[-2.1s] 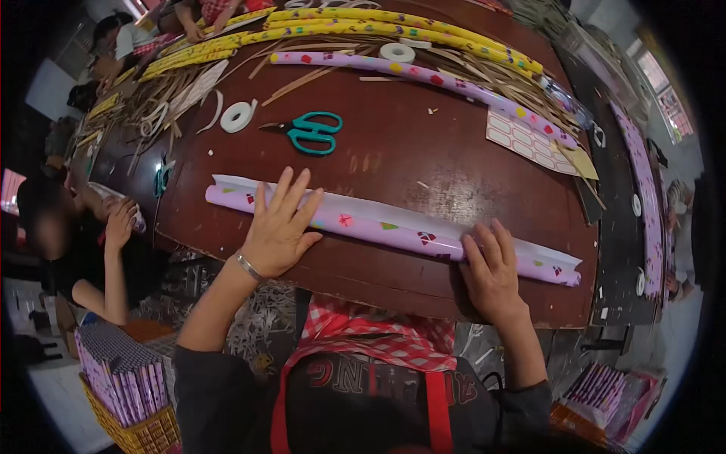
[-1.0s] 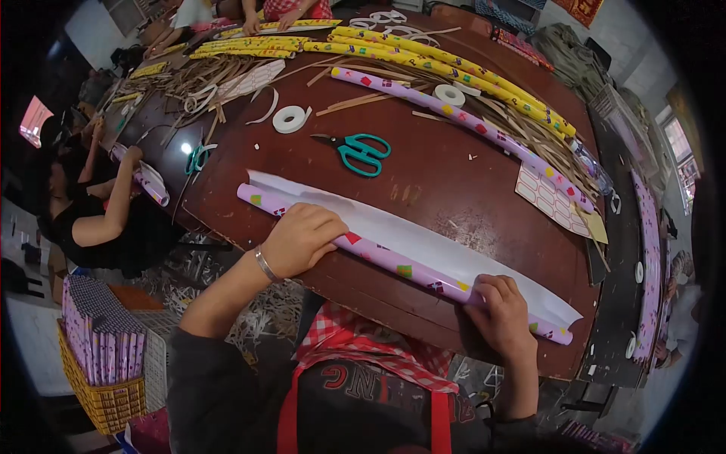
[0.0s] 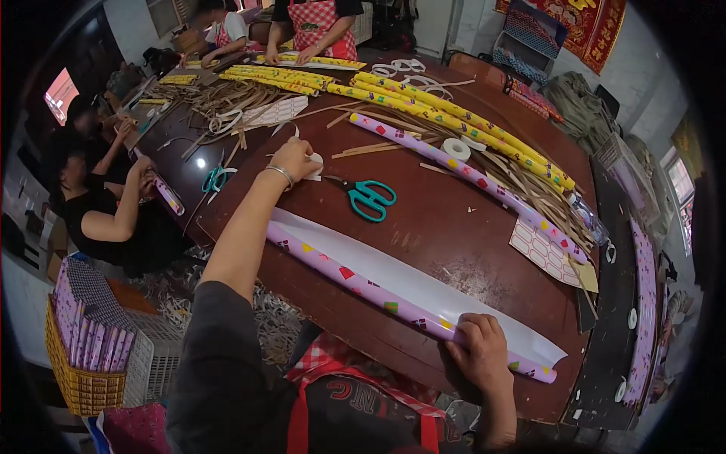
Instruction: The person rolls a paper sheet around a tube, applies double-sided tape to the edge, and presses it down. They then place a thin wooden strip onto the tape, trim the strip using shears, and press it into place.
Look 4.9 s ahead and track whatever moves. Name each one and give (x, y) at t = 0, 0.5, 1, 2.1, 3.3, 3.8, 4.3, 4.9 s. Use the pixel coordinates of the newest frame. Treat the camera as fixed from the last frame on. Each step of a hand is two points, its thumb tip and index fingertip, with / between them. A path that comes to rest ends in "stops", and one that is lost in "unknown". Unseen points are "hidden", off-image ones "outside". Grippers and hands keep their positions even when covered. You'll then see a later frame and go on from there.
purple gift-wrap paper roll: (386, 295) (386, 294) (377, 287) (443, 328) (484, 342) (480, 343) (473, 344) (475, 348)
white double-sided tape roll: (312, 165) (313, 162) (474, 321) (479, 309) (465, 319) (459, 311) (460, 307) (454, 305)
left hand: (316, 165)/(306, 156) (304, 180)/(306, 164) (454, 324)/(462, 330) (468, 317)/(470, 316) (463, 337)/(470, 324) (463, 329)/(466, 314) (468, 318)/(469, 308) (464, 315)/(469, 302)
right hand: (450, 346)/(462, 328) (450, 345)/(462, 327) (451, 348)/(464, 330) (463, 348)/(476, 341) (494, 340)/(501, 338) (523, 345)/(526, 342) (547, 350)/(549, 350) (554, 353)/(556, 352)

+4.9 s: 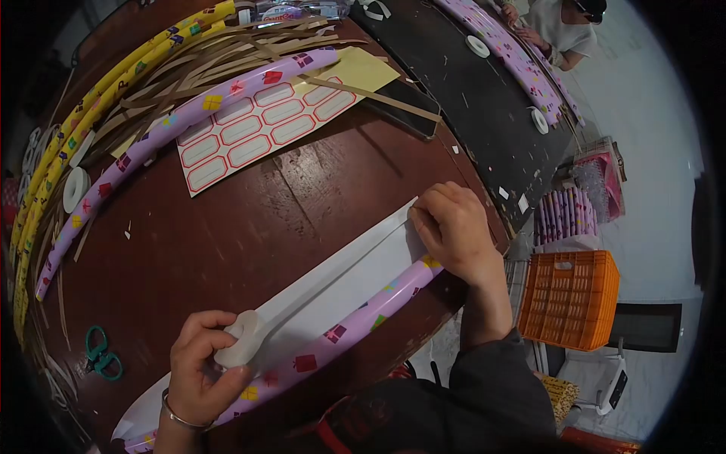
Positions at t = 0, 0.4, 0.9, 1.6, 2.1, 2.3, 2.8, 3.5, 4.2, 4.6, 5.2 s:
white double-sided tape roll: (238, 339) (237, 344) (239, 347) (242, 349) (242, 351) (242, 351) (245, 359) (245, 358) (240, 350) stops
left hand: (246, 373)/(234, 346) (251, 375)/(232, 350) (245, 364)/(231, 349) (240, 377)/(226, 352) (244, 370)/(231, 351) (239, 368)/(231, 352) (217, 367)/(223, 365) (221, 369)/(225, 365) (229, 349)/(228, 357) (223, 355)/(223, 360) (220, 357)/(219, 353)

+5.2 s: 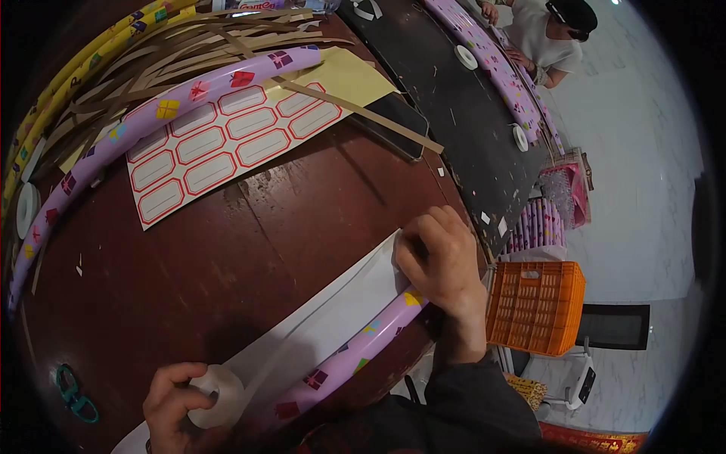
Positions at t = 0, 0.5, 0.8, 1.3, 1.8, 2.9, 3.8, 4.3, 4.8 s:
purple gift-wrap paper roll: (297, 382) (290, 390) (289, 393) (284, 395) (267, 404) (266, 403) (259, 412) stops
white double-sided tape roll: (214, 396) (216, 396) (216, 392) (217, 393) (192, 409) (166, 425) (148, 440) (144, 446) (143, 449)
left hand: (197, 404)/(194, 399) (230, 428)/(208, 403) (229, 422)/(209, 401) (242, 424)/(210, 400) (220, 438)/(187, 420) (183, 452)/(164, 435) outside/(148, 451) outside/(140, 453) outside
right hand: (407, 241)/(413, 235) (413, 242)/(414, 230) (426, 263)/(431, 249) (384, 305)/(384, 269) (383, 303)/(380, 268) (395, 292)/(386, 256) (380, 297)/(375, 252) (373, 296)/(369, 250) (369, 298)/(369, 247)

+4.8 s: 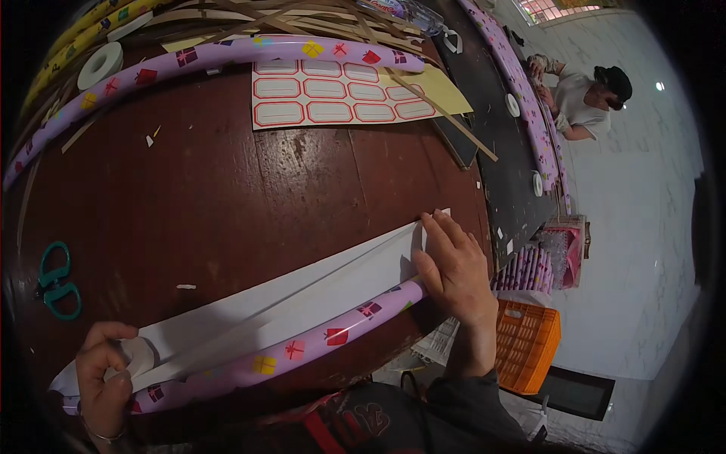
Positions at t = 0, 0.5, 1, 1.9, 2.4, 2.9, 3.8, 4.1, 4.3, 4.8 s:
purple gift-wrap paper roll: (270, 347) (272, 334) (277, 340) (287, 340) (273, 344) (253, 341) (256, 346) (245, 352) (244, 353) (243, 363)
white double-sided tape roll: (128, 362) (73, 227) outside (541, 33) (557, 45) hidden (114, 409) (92, 407) (88, 404) (81, 393)
right hand: (417, 255)/(425, 217) (416, 257)/(429, 231) (417, 262)/(429, 235) (417, 265)/(428, 239) (417, 262)/(435, 228) (420, 256)/(444, 214) (423, 261)/(438, 219) (424, 263)/(438, 220) (423, 262)/(435, 221) (423, 259)/(432, 220)

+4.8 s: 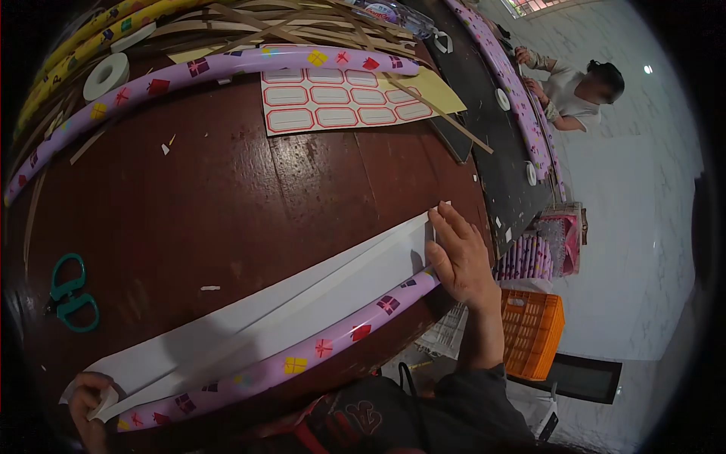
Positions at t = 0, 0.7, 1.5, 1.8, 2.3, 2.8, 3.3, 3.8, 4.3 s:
purple gift-wrap paper roll: (263, 361) (280, 359) (265, 359) (264, 363) (263, 365) (267, 368) (271, 367) (273, 362) (284, 352)
white double-sided tape roll: (103, 403) (110, 416) (94, 407) (89, 403) (84, 398) (85, 399) (86, 396) (84, 390) (83, 389)
left hand: (113, 431)/(113, 422) (117, 441)/(107, 426) (92, 384)/(91, 389) (93, 366)/(89, 370) (92, 354)/(85, 360) (87, 380)/(82, 389) (90, 396)/(83, 405) (90, 387)/(79, 398) (91, 384)/(80, 397)

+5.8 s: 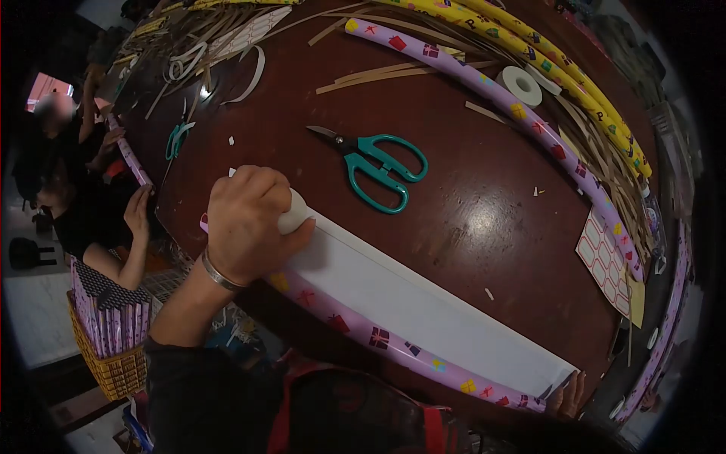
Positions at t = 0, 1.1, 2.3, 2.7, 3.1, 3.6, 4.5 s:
purple gift-wrap paper roll: hidden (409, 337) (426, 357) (389, 335) (384, 330) (382, 328) hidden
white double-sided tape roll: (288, 210) (295, 212) (298, 210) (305, 213) (307, 214) (268, 194) (189, 159)
left hand: (296, 221)/(278, 214) (298, 221)/(286, 206) (305, 213)/(289, 201) (310, 217)/(292, 200) (313, 217)/(292, 201) (277, 219)/(261, 188) (203, 170)/(185, 157)

